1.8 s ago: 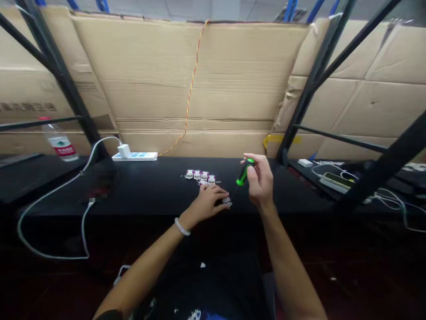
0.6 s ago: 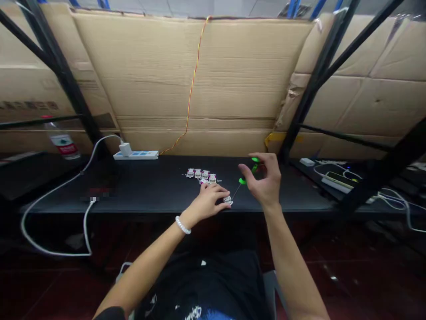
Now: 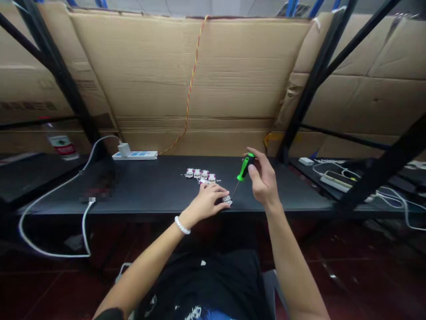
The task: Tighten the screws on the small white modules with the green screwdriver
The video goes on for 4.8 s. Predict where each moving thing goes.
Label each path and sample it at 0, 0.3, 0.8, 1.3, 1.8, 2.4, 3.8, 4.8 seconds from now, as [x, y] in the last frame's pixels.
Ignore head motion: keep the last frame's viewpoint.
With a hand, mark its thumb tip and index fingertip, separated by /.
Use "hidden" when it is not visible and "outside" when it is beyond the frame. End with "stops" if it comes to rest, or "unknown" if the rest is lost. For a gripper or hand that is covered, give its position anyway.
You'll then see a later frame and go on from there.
green and black screwdriver: [241, 177] [242, 176] [241, 177] [242, 179] [241, 175] [242, 176] [243, 176] [255, 173]
right hand: [248, 164]/[245, 149] [254, 162]/[246, 149] [248, 165]/[243, 150] [242, 164]/[246, 151] [249, 163]/[245, 148] [244, 164]/[247, 150] [244, 164]/[248, 145] [260, 162]/[269, 140]

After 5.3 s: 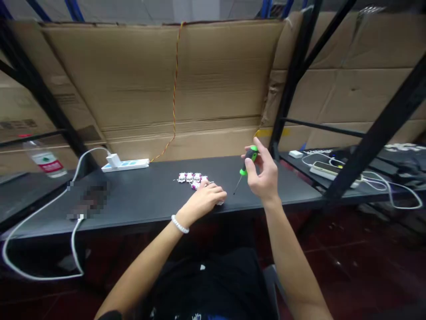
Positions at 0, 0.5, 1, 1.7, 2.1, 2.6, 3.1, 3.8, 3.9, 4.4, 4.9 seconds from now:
green and black screwdriver: [244, 172] [245, 171] [246, 171] [245, 171] [229, 176] [225, 178] [226, 178] [227, 180] [227, 180] [223, 180] [223, 180]
left hand: [222, 198]/[222, 202] [220, 199]/[223, 200] [220, 197]/[222, 201] [214, 193]/[225, 196] [215, 203]/[221, 201] stops
right hand: [247, 159]/[252, 138] [248, 159]/[252, 137] [248, 159]/[253, 137] [245, 159]/[253, 139] [226, 165]/[231, 151] [223, 168]/[228, 153] [221, 169]/[229, 154] [222, 168]/[233, 158] [223, 167]/[234, 158] [228, 169]/[223, 152] [228, 169]/[224, 151]

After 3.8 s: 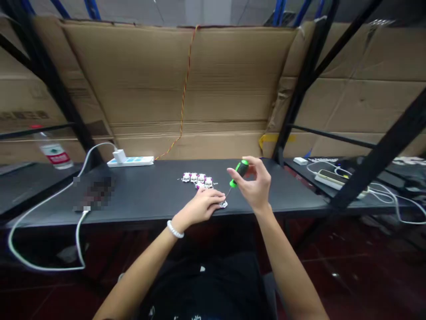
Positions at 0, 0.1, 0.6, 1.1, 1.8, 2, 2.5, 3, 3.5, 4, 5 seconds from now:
right hand: [229, 170]/[241, 161] [230, 169]/[241, 161] [235, 171]/[232, 155] [236, 171]/[232, 154] [241, 169]/[233, 152] [230, 171]/[232, 158] [237, 169]/[234, 153] [239, 168]/[236, 151] [233, 169]/[236, 156] [235, 169]/[234, 152] [239, 171]/[232, 155]

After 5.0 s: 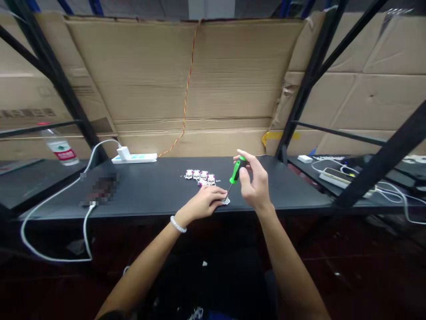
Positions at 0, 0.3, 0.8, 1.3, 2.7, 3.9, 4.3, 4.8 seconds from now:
right hand: [242, 168]/[236, 152] [239, 166]/[237, 151] [237, 166]/[238, 153] [241, 167]/[236, 151] [235, 168]/[239, 156] [238, 167]/[237, 150] [233, 171]/[233, 150] [234, 170]/[234, 155]

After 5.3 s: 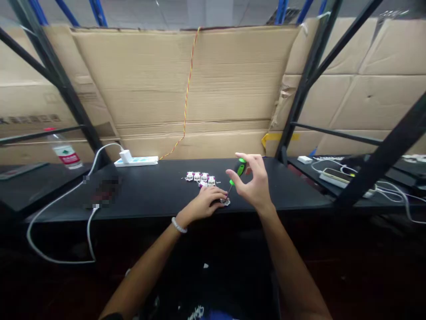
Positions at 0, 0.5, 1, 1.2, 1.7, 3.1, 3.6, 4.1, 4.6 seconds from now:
green and black screwdriver: [232, 181] [233, 180] [233, 179] [234, 180] [233, 179] [242, 176] [236, 180] stops
right hand: [231, 169]/[235, 154] [231, 169]/[234, 154] [236, 169]/[234, 150] [241, 170]/[237, 151] [241, 169]/[235, 150] [248, 166]/[249, 146] [241, 169]/[241, 149] [229, 173]/[233, 157] [234, 169]/[235, 153]

